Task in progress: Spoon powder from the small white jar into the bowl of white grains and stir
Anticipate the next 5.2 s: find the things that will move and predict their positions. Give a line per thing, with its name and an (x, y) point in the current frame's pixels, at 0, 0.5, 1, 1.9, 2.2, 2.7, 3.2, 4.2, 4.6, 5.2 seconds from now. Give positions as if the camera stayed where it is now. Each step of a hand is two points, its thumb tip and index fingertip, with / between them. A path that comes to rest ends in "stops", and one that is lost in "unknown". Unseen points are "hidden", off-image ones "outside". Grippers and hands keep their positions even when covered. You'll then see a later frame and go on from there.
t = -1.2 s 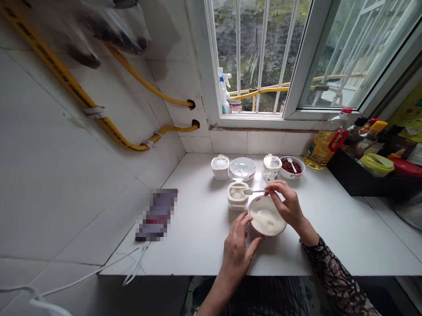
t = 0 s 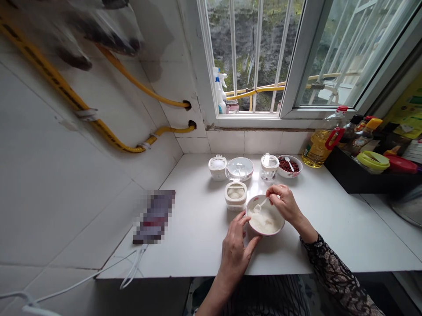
small white plastic spoon: (263, 203) (261, 195) (249, 190) (263, 201) (262, 203) (263, 202) (263, 202) (260, 204) (263, 201) (246, 190)
right hand: (272, 196)/(268, 201) (271, 188)/(268, 189) (261, 191)/(254, 193) (273, 193)/(269, 197) (272, 194)/(269, 199) (274, 193)/(270, 196) (273, 194)/(269, 199) (269, 197)/(266, 201) (273, 192)/(270, 195) (259, 192)/(250, 195)

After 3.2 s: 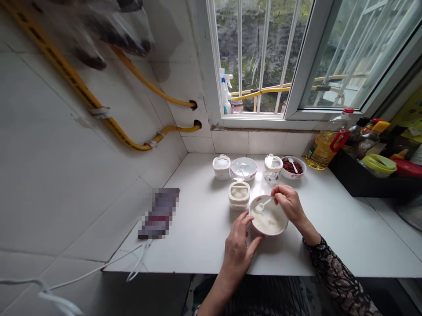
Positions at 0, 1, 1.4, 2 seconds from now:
small white plastic spoon: (266, 203) (263, 204) (266, 202) (249, 190)
right hand: (276, 195)/(272, 199) (272, 197)/(269, 202) (277, 193)/(273, 196) (262, 193)/(254, 195)

